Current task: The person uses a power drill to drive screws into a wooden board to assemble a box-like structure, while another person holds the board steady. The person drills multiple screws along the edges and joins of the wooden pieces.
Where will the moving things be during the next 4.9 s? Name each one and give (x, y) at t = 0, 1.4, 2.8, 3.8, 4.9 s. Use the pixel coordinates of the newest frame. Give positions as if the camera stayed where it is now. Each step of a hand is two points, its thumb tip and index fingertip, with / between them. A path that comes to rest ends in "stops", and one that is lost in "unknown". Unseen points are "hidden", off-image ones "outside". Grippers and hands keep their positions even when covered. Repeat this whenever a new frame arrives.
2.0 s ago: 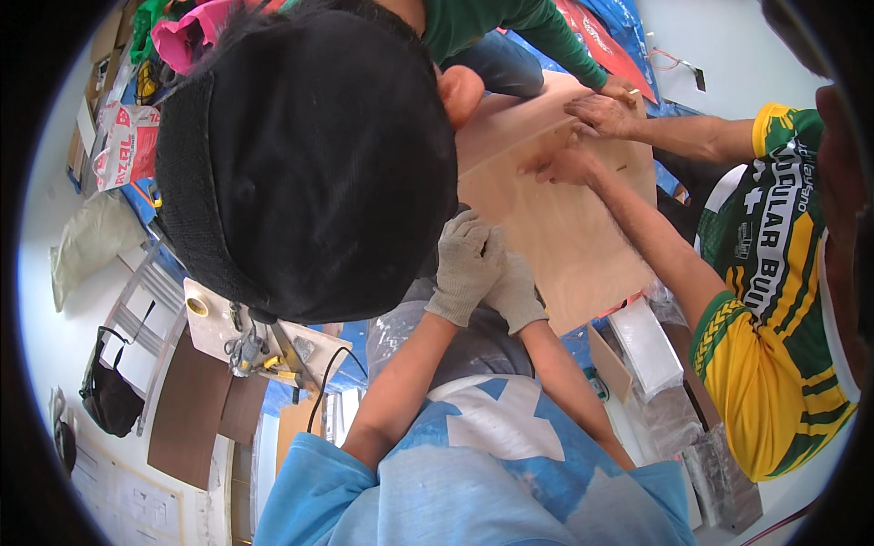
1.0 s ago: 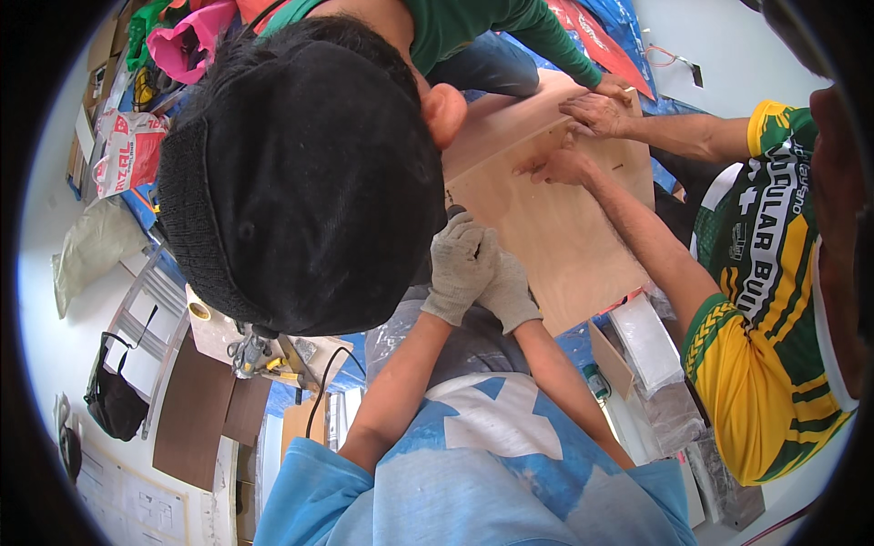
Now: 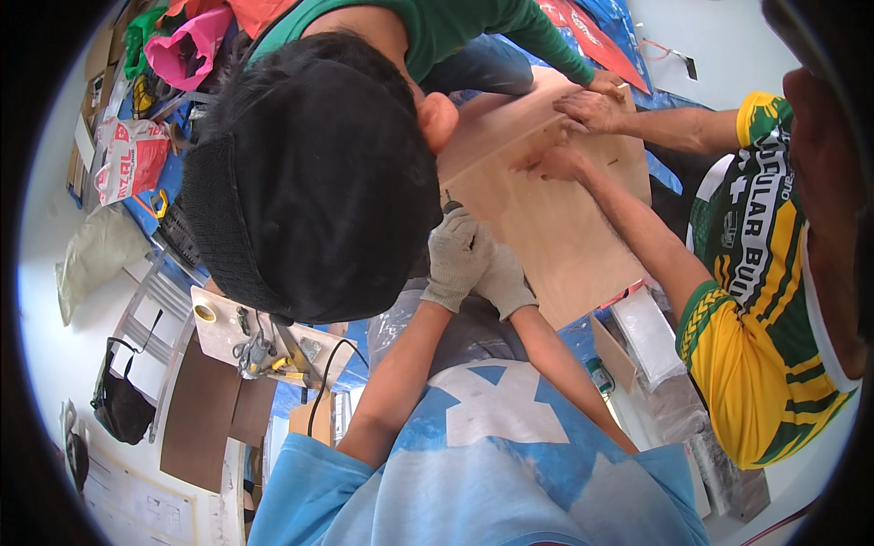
gray and yellow cordless drill: (455, 213) (536, 264) (523, 263) (518, 271) (536, 262)
left hand: (487, 230)/(485, 228) (437, 194)/(427, 185) (419, 183)/(409, 182) (526, 135)/(510, 112) (470, 198)/(455, 174)
right hand: (467, 259)/(474, 249) (520, 279)/(520, 280) (516, 274)/(514, 272) (516, 282)/(520, 272) (521, 277)/(523, 277)

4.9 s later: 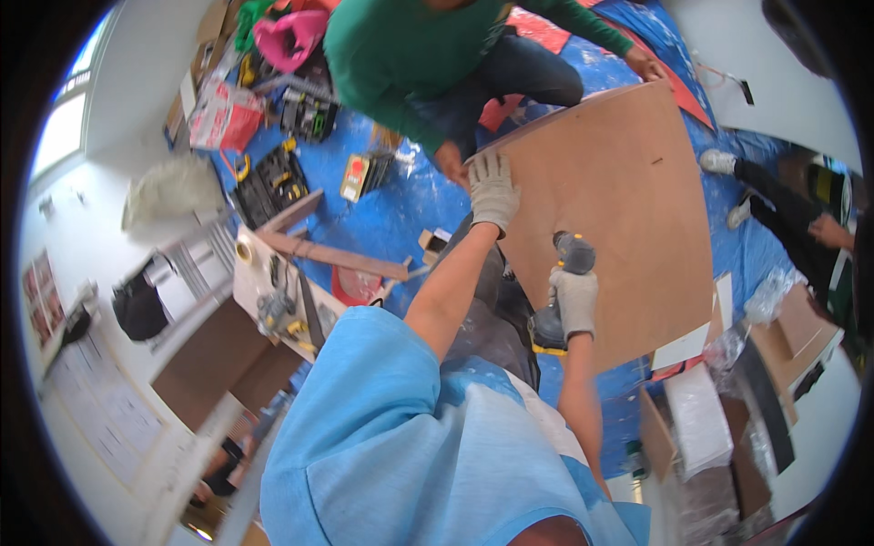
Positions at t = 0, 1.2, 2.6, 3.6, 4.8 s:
gray and yellow cordless drill: (575, 257) (624, 268) (610, 279) (519, 423) (549, 440)
handful of black screws: hidden hidden (446, 261) (415, 269) hidden
left hand: (515, 187)/(500, 158) (441, 241)/(442, 249) (440, 255)/(443, 255) (428, 267)/(435, 258) (590, 355)/(590, 349)
right hand: (554, 272)/(557, 273) (609, 302)/(625, 284) (594, 305)/(607, 287) (510, 429)/(511, 428) (541, 443)/(539, 440)

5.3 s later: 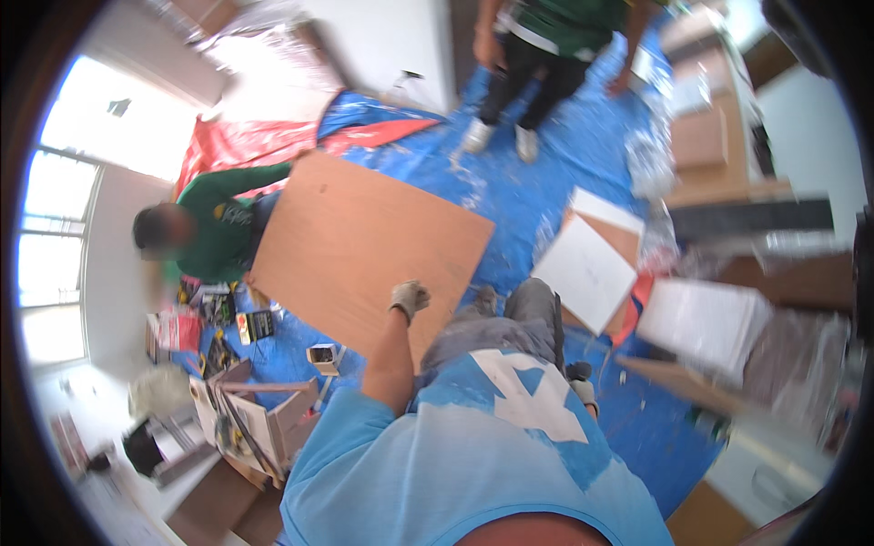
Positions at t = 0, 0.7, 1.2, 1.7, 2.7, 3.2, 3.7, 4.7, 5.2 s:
gray and yellow cordless drill: (579, 373) (555, 133) (436, 112) (345, 80) (256, 118) (239, 146) (260, 192) (241, 167) (248, 168)
left hand: (414, 291)/(416, 287) (440, 253)/(440, 251) (389, 229)/(386, 230) (340, 227)/(337, 226) (339, 249)/(340, 249) (303, 198)/(310, 199) (324, 176)/(326, 179) (281, 225)/(275, 219) (275, 221)/(268, 215)
right hand: (562, 389)/(563, 386) (565, 143)/(560, 137) (451, 111)/(442, 112) (359, 79)/(353, 81) (258, 108)/(253, 122) (243, 138)/(237, 152) (263, 184)/(258, 197) (248, 158)/(243, 172) (253, 157)/(249, 171)

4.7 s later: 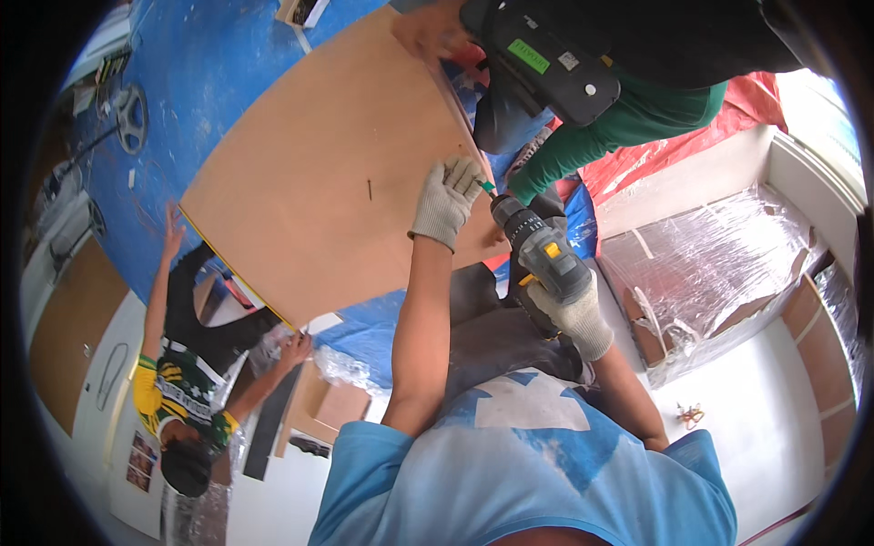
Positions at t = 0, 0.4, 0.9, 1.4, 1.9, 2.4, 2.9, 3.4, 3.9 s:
gray and yellow cordless drill: (546, 257) (538, 252) (538, 253) (490, 199) (468, 199) (457, 192) (454, 169) (443, 165) (438, 161)
left hand: (436, 162)/(458, 159) (444, 166)/(465, 165) (447, 162)/(467, 162) (441, 179)/(452, 170) (435, 182)/(448, 173) (430, 173)/(442, 168) (441, 139)/(442, 150) (429, 137)/(431, 143) (424, 139)/(428, 144)
right hand: (532, 287)/(534, 252) (527, 287)/(530, 249) (526, 285)/(526, 250) (491, 219)/(503, 176) (467, 229)/(490, 184) (458, 224)/(481, 185) (459, 208)/(477, 185) (446, 201)/(463, 183) (439, 198)/(458, 181)

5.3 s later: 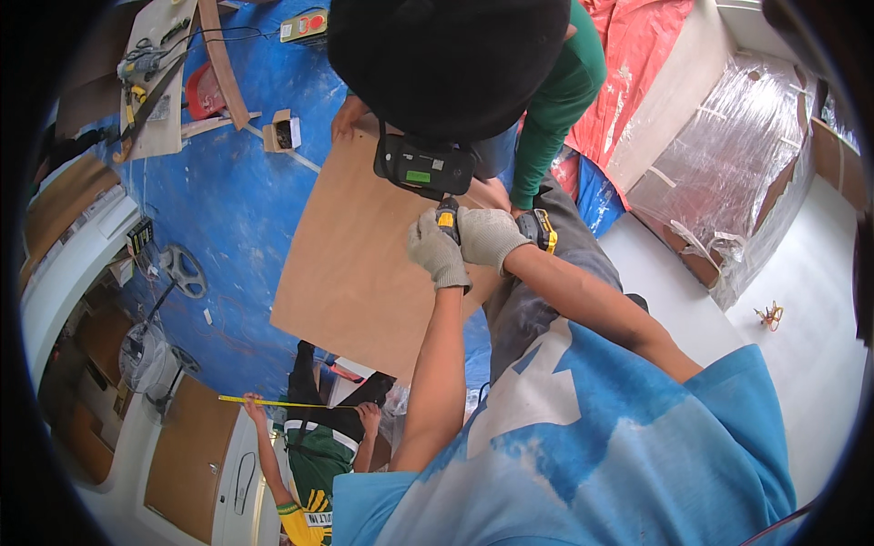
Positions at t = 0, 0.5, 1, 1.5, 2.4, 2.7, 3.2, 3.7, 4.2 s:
gray and yellow cordless drill: (448, 221) (443, 228) (448, 230) (453, 225) (440, 223) (461, 220) (451, 208) (464, 214) (519, 248)
left hand: (427, 214)/(434, 217) (421, 226)/(426, 223) (425, 230)/(431, 225) (434, 220)/(442, 222) (420, 222)/(426, 217) (447, 215)/(452, 217) (428, 202)/(440, 208) (437, 206)/(443, 206) (418, 246)/(424, 227)
right hand: (461, 246)/(467, 233) (463, 250)/(465, 235) (471, 252)/(470, 232) (473, 243)/(477, 232) (462, 243)/(465, 233) (476, 241)/(481, 231) (470, 226)/(476, 221) (474, 220)/(467, 203) (534, 280)/(512, 262)

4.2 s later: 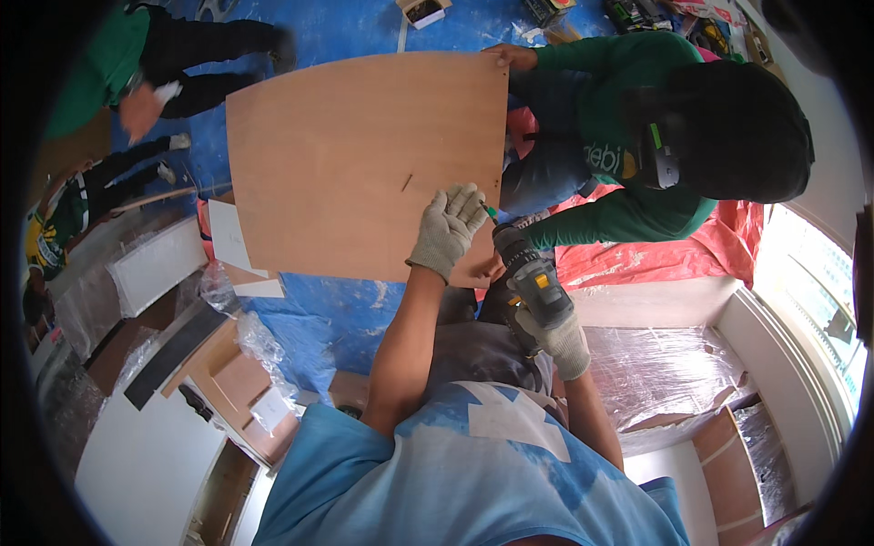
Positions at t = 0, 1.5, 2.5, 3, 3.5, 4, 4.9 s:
gray and yellow cordless drill: (535, 283) (502, 253) (498, 232) (495, 225) (541, 216) (534, 219) (532, 215)
left hand: (439, 192)/(460, 186) (498, 191)/(512, 201) (498, 185)/(499, 192) (500, 185)/(501, 190) (500, 185)/(506, 189) (507, 192)/(504, 181) (505, 195)/(510, 185)
right hand: (518, 316)/(520, 287) (502, 272)/(519, 240) (507, 260)/(514, 229) (505, 250)/(512, 230) (531, 244)/(531, 232) (527, 250)/(531, 239) (524, 247)/(529, 237)

